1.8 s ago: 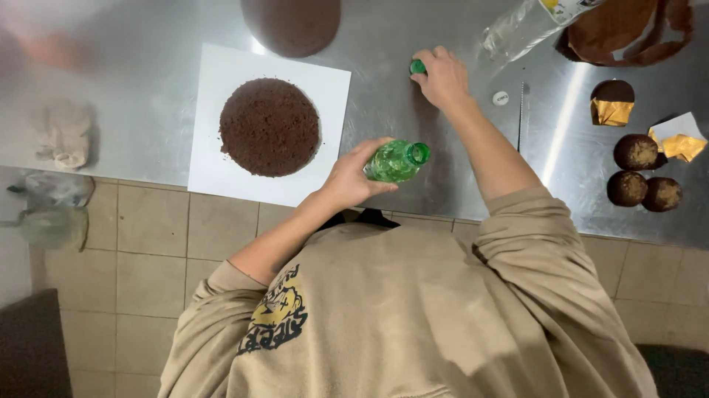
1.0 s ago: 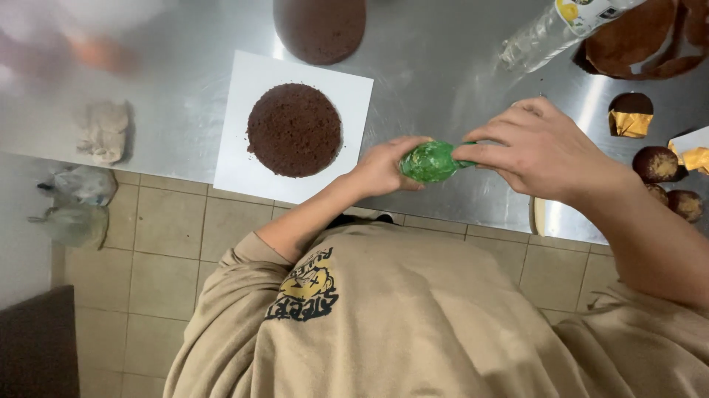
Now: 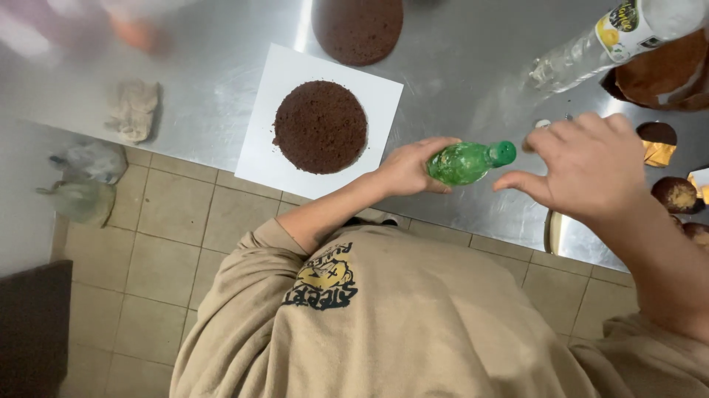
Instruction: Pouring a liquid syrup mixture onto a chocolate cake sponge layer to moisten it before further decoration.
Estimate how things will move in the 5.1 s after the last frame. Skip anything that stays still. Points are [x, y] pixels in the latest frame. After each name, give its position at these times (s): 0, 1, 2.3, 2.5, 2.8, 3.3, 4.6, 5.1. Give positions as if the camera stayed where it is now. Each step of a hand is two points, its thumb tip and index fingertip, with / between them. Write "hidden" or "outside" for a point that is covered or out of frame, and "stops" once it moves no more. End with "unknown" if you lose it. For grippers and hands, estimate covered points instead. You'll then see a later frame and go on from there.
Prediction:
green plastic bottle: [464, 163] [465, 160] [471, 151] [468, 149] [450, 157] [422, 180] [414, 196] [410, 192]
green bottle cap: [503, 153] [503, 156] [498, 122] [489, 119] [460, 120] [413, 148] [411, 164] [402, 160]
left hand: [446, 193]/[460, 142] [450, 190]/[461, 139] [471, 189]/[461, 132] [472, 188]/[460, 133] [451, 200]/[430, 133] [257, 175]/[254, 170] [279, 146]/[275, 145] outside
right hand: [502, 183]/[536, 151] [496, 174]/[497, 144] [456, 192]/[474, 150] [451, 189]/[472, 142] [439, 191]/[457, 145] [409, 205]/[436, 174] [395, 219]/[428, 192] [395, 216]/[423, 186]

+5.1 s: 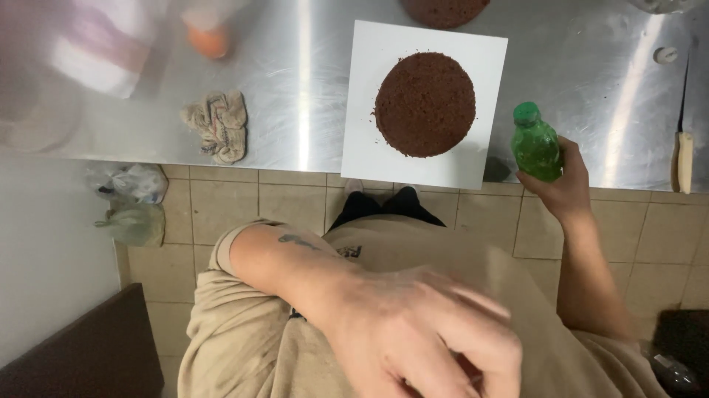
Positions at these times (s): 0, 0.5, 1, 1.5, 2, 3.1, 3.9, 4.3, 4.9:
green plastic bottle: [535, 146] [536, 152] [536, 151] [538, 152] [533, 161] [546, 138] [544, 95] [523, 76] [478, 76]
green bottle cap: [526, 113] [527, 119] [525, 118] [526, 119] [503, 134] [501, 124] [497, 80] [476, 65] [430, 71]
left hand: outside [306, 119]/[294, 101] [232, 121]/[224, 120] [308, 135]/[301, 122] [346, 147]/[341, 136] [341, 150]/[337, 142] stops
right hand: [519, 174]/[550, 139] [519, 179]/[553, 145] [520, 179]/[554, 145] [523, 180]/[557, 145] [532, 188]/[552, 148] [561, 162]/[571, 135] [566, 124]/[575, 92] [550, 106]/[555, 73] [507, 100]/[506, 68]

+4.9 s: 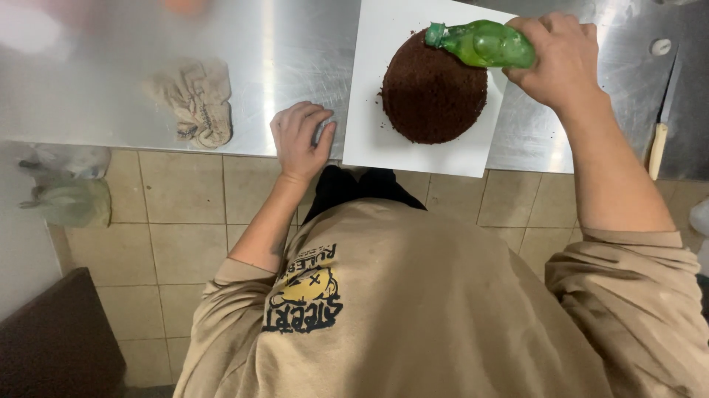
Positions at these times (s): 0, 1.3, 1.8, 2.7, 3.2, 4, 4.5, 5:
green plastic bottle: [485, 44] [456, 117] [480, 142] [536, 114] [534, 65] [462, 93] [487, 132] [535, 98]
green bottle cap: [434, 35] [408, 115] [433, 138] [490, 102] [485, 52] [411, 93] [437, 132] [485, 91]
right hand: [513, 73]/[517, 38] [483, 130]/[475, 100] [506, 156]/[499, 128] [559, 138]/[562, 113] [565, 92]/[568, 65] [493, 102]/[488, 82] [519, 143]/[506, 117] [564, 119]/[565, 92]

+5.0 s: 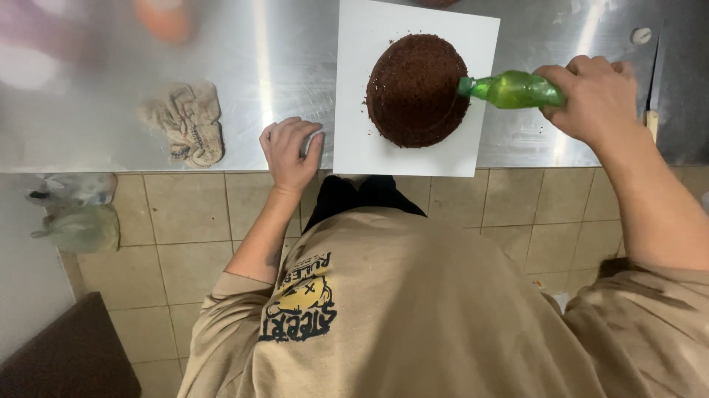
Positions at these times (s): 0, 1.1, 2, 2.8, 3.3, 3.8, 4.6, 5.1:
green plastic bottle: [515, 90] [484, 119] [468, 108] [462, 96] [490, 78] [482, 100] [485, 88] [484, 93]
green bottle cap: [465, 86] [436, 122] [421, 113] [416, 100] [441, 78] [436, 102] [437, 89] [435, 93]
right hand: [545, 108]/[543, 81] [520, 126]/[504, 102] [503, 112]/[491, 94] [496, 97]/[486, 84] [524, 86]/[518, 70] [514, 99]/[506, 88] [515, 94]/[510, 77] [513, 104]/[510, 82]

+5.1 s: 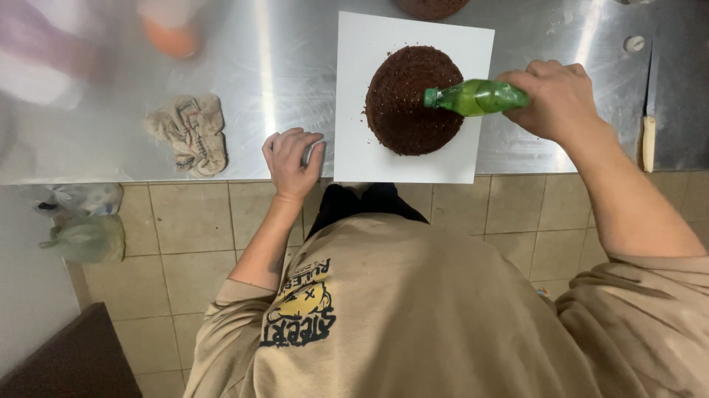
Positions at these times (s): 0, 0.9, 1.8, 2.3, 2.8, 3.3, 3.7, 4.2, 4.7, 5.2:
green plastic bottle: [479, 97] [491, 147] [435, 109] [455, 71] [466, 67] [451, 71] [439, 75] [435, 121] [447, 97] [451, 112]
green bottle cap: [431, 98] [445, 144] [389, 112] [407, 67] [417, 62] [403, 70] [390, 74] [388, 127] [399, 96] [403, 115]
right hand: [508, 108]/[504, 87] [517, 164]/[510, 133] [463, 120]/[455, 97] [484, 93]/[484, 63] [494, 91]/[495, 61] [482, 93]/[479, 64] [468, 93]/[465, 64] [463, 131]/[453, 105] [472, 108]/[470, 90] [480, 122]/[471, 99]

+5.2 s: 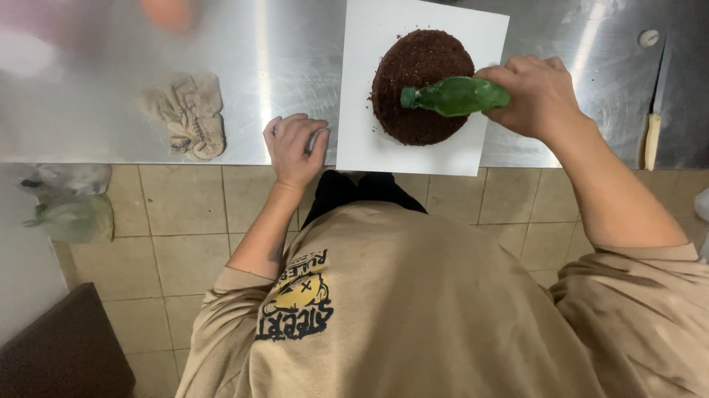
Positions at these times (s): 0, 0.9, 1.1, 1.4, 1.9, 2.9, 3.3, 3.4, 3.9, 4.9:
green plastic bottle: [458, 96] [528, 108] [506, 122] [524, 107] [544, 88] [521, 67] [506, 54] [516, 47] [544, 94] [511, 149]
green bottle cap: [408, 98] [477, 100] [454, 117] [471, 97] [488, 76] [460, 58] [446, 46] [456, 37] [492, 82] [459, 141]
right hand: [487, 107]/[479, 82] [553, 130]/[555, 101] [535, 142]/[534, 111] [548, 130]/[554, 103] [578, 119]/[581, 93] [564, 95]/[562, 69] [550, 79]/[551, 54] [559, 77]/[558, 52] [584, 119]/[582, 100] [541, 169]/[539, 141]

